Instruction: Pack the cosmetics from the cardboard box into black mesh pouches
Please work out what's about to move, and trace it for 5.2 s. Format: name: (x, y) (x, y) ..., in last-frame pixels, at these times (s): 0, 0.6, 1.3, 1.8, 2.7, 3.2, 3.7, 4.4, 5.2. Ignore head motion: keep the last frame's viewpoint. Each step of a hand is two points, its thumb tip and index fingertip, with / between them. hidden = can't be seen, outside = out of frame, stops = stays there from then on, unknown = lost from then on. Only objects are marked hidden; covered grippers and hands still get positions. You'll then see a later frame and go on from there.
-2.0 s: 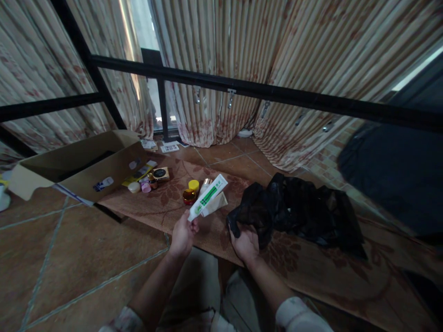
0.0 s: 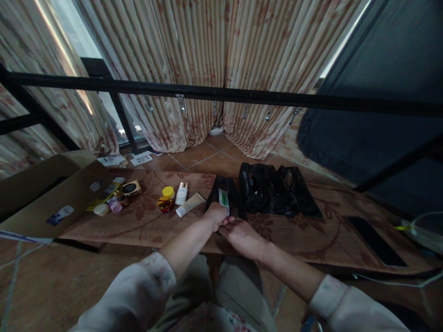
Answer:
left hand: (230, 210)/(229, 209) (216, 206)/(216, 196) (221, 219)/(220, 221) (216, 213)/(213, 212) (205, 208)/(211, 218) (204, 209)/(208, 225) (203, 209)/(206, 225) (204, 210)/(211, 225) (220, 210)/(210, 195)
right hand: (226, 235)/(219, 235) (251, 233)/(246, 230) (221, 230)/(227, 226) (222, 220)/(224, 213) (231, 215)/(221, 223) (230, 217)/(220, 224) (230, 216)/(221, 223) (230, 216)/(225, 220) (226, 220)/(229, 215)

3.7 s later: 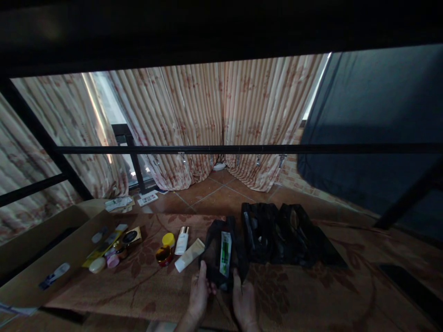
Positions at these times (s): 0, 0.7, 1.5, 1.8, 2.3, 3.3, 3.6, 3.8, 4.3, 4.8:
left hand: (204, 262)/(208, 283) (206, 262)/(214, 283) (222, 265)/(211, 245) (209, 261)/(211, 244) (217, 262)/(217, 249) (218, 271)/(225, 272) (212, 274)/(218, 277) (213, 273)/(220, 273) (218, 278)/(220, 280) (213, 275)/(216, 279)
right hand: (235, 270)/(227, 279) (235, 270)/(232, 274) (232, 276)/(235, 268) (232, 275)/(236, 269) (235, 273)/(241, 256) (240, 284)/(235, 276) (240, 278)/(247, 281) (239, 271)/(238, 270) (234, 282)/(226, 278) (226, 275)/(219, 272)

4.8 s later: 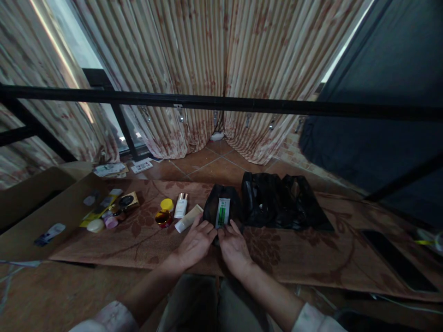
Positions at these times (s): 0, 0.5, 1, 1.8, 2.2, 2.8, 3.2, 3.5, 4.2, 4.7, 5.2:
left hand: (213, 237)/(215, 240) (211, 238)/(215, 241) (208, 236)/(214, 240) (213, 236)/(218, 237) (187, 241)/(191, 229) (189, 230)/(184, 222) (184, 228)/(182, 225) (182, 229)/(181, 225) (187, 233)/(181, 224) stops
right hand: (225, 236)/(218, 234) (223, 238)/(213, 228) (222, 237)/(213, 225) (215, 237)/(213, 232) stops

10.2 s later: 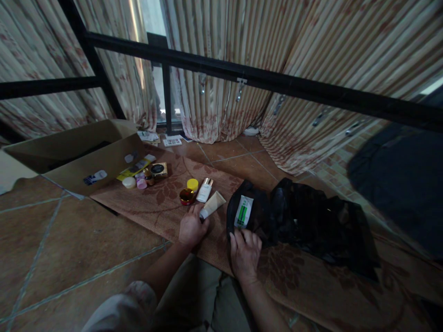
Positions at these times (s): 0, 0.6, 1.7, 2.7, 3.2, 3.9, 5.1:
left hand: (207, 218)/(205, 207) (207, 217)/(204, 207) (200, 209)/(199, 205) (205, 218)/(202, 209) stops

